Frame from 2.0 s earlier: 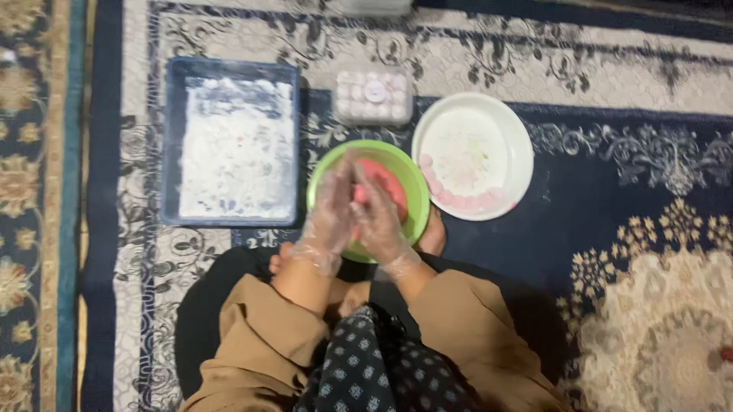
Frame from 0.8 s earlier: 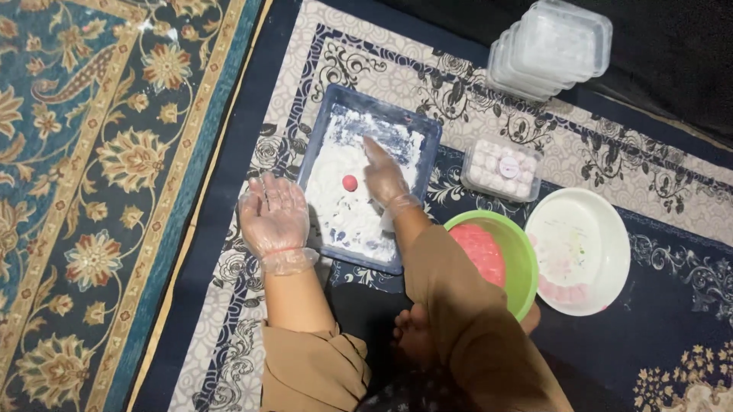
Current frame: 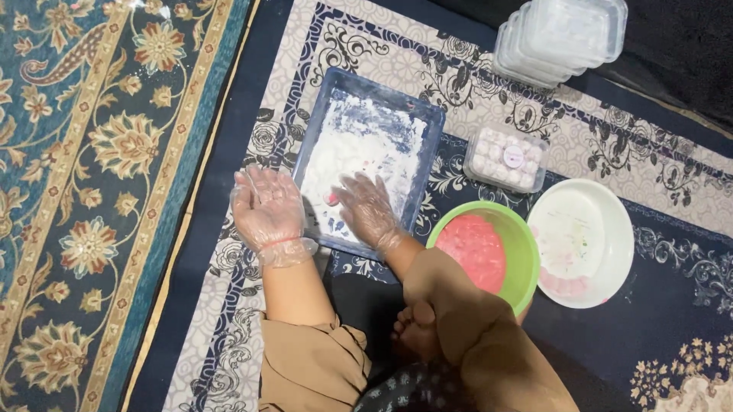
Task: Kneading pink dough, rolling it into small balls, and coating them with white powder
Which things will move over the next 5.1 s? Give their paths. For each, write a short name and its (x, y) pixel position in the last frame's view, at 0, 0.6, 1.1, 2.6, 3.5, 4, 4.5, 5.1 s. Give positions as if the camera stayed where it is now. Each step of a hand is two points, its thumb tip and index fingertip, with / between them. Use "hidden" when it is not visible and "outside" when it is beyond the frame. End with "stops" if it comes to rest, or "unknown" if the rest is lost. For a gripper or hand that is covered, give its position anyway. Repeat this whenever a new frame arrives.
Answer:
small pink dough ball: (333, 198) (312, 207) (320, 162) hidden (349, 185) hidden hidden (358, 185)
left hand: (245, 187)/(238, 173) (238, 190)/(229, 178) (241, 190)/(233, 180) (242, 188)/(234, 178) (340, 166)/(350, 155) (336, 165)/(349, 148) (338, 165)/(352, 147) (335, 159)/(361, 145)
right hand: (345, 215)/(333, 192) (314, 225)/(300, 198) (335, 177)/(319, 155) (311, 208)/(299, 191) (352, 206)/(353, 173) (350, 216)/(341, 182) (350, 212)/(349, 173) (357, 211)/(363, 174)

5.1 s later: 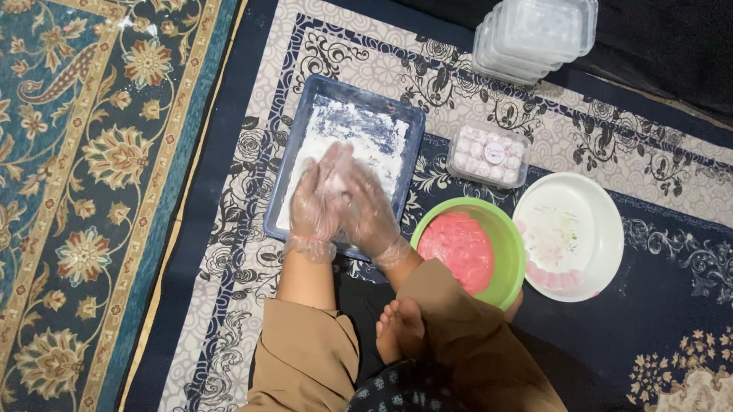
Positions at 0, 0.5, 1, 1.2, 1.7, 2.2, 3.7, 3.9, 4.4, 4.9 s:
small pink dough ball: (336, 183) (334, 184) (335, 186) (338, 181) (343, 171) (344, 176) (545, 243) (527, 229) (509, 211) (505, 212)
left hand: (310, 157)/(337, 143) (301, 158)/(333, 138) (319, 163)/(340, 146) (317, 162)/(340, 149) (326, 166)/(338, 147) (333, 166)/(339, 146) (367, 186)/(353, 175) (367, 184)/(354, 174) (385, 185)/(366, 175) (389, 187)/(371, 175)
right hand: (334, 207)/(338, 171) (334, 200)/(339, 165) (340, 197)/(344, 171) (325, 221)/(313, 185) (336, 200)/(345, 162) (348, 197)/(353, 170) (570, 261)/(572, 240) (558, 243)/(554, 228) (556, 228)/(542, 208) (581, 223)/(585, 207)

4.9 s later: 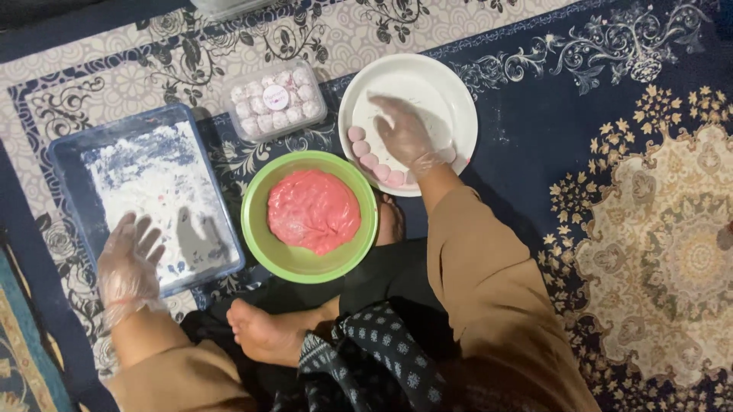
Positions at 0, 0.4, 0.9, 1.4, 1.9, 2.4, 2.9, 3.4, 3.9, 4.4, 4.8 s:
stretchy piece of pink dough: hidden hidden hidden hidden hidden hidden (318, 231) (298, 237) (292, 232) (308, 233) (310, 220)
left hand: (133, 223)/(133, 213) (173, 236)/(155, 219) (298, 230)/(301, 226) (312, 252)/(297, 220) (311, 259)/(297, 222) (314, 257)/(293, 222) (318, 244)/(306, 215) (289, 233)/(286, 218) (269, 232)/(266, 217) (298, 223)/(290, 208) (314, 231)/(303, 213)
right hand: (377, 117)/(369, 99) (336, 222)/(322, 204) (324, 243)/(311, 223) (322, 245)/(320, 247) (329, 238)/(321, 232) (327, 234)/(323, 230) (320, 241)/(310, 228) (326, 251)/(326, 238) (319, 243)/(318, 231) (318, 237)/(317, 226) (313, 232)/(307, 216)

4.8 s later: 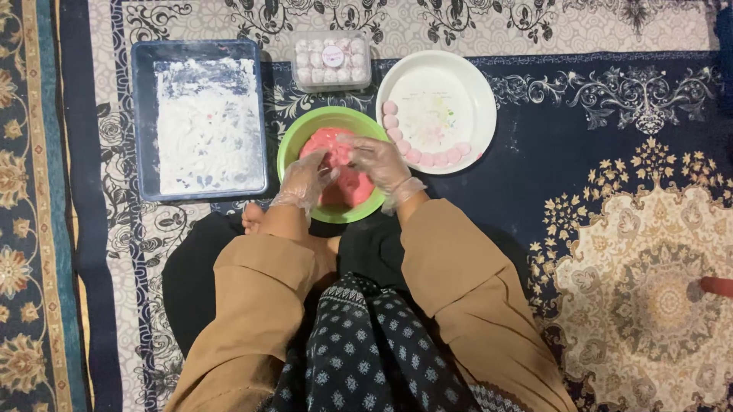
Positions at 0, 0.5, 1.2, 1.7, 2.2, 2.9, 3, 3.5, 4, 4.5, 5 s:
stretchy piece of pink dough: (339, 153) (336, 153) (325, 153) (323, 157) (314, 148) (325, 154) (334, 157) (329, 145) (333, 145) (339, 136) (334, 141)
left hand: (338, 169)/(331, 154) (324, 150)/(323, 143) (332, 153)/(330, 139) (327, 150)/(326, 137) (315, 150)/(310, 129) (330, 154)/(325, 138) (335, 155)/(329, 141) (341, 152)/(333, 139) (330, 149)/(324, 141) (319, 141)/(320, 138) (333, 148)/(331, 142)
right hand: (344, 155)/(342, 142) (340, 150)/(341, 140) (342, 187)/(342, 188) (351, 185)/(349, 186) (349, 187)/(348, 188) (346, 157)/(342, 134) (331, 173)/(338, 141) (341, 146)/(335, 132) (344, 138)/(345, 127) (357, 118)/(366, 120) (348, 120)/(344, 116)

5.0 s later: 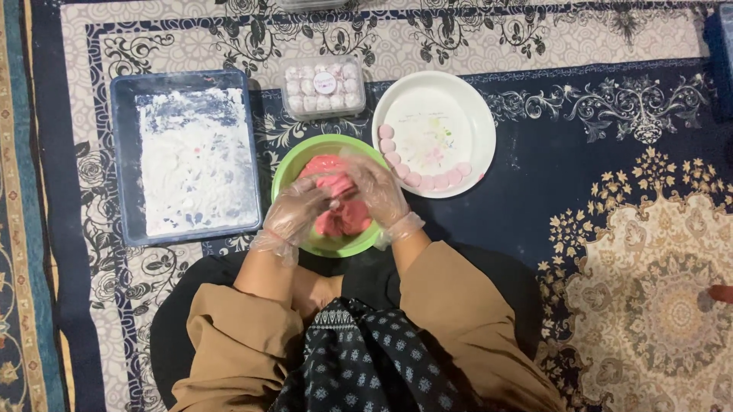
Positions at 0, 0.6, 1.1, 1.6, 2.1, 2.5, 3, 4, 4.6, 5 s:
stretchy piece of pink dough: (336, 184) (329, 186) (332, 184) (356, 211) (340, 217) (348, 224) (345, 230) (341, 191) (335, 208) (354, 226)
left hand: (334, 190)/(332, 182) (337, 191)/(336, 183) (315, 185)/(318, 184) (352, 216)/(346, 206) (349, 227)/(342, 211) (345, 225)/(343, 217) (353, 241)/(340, 220) (316, 209)/(312, 196) (331, 221)/(322, 202) (365, 233)/(356, 211)
right hand: (350, 164)/(345, 158) (331, 187)/(331, 168) (350, 173)/(349, 160) (339, 209)/(350, 204) (345, 226)/(349, 208) (356, 219)/(356, 206) (353, 235)/(353, 216) (360, 189)/(373, 180) (350, 212)/(349, 191) (352, 231)/(355, 206)

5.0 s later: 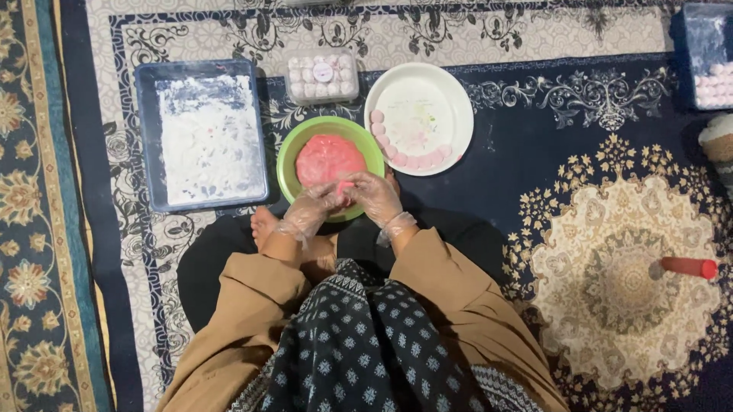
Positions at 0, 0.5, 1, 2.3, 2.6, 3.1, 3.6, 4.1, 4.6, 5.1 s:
stretchy piece of pink dough: (345, 189) (335, 184) (325, 168) (332, 173) (337, 178) (328, 174) (334, 180) (331, 188) (332, 181) (342, 170)
left hand: (352, 192)/(346, 176) (325, 183)/(324, 178) (298, 174)/(299, 177) (314, 178)/(314, 176) (325, 182)/(321, 174) (317, 177)/(313, 172) (336, 188)/(331, 170) (338, 191)/(329, 179) (321, 181)/(320, 177) (299, 175)/(304, 180)
right hand: (343, 194)/(346, 173) (342, 184)/(345, 172) (348, 165)/(355, 155) (349, 173)/(351, 156) (343, 173)/(348, 161) (346, 181)/(343, 158) (337, 188)/(340, 164) (325, 201)/(327, 176) (343, 176)/(344, 164) (384, 155)/(379, 148)

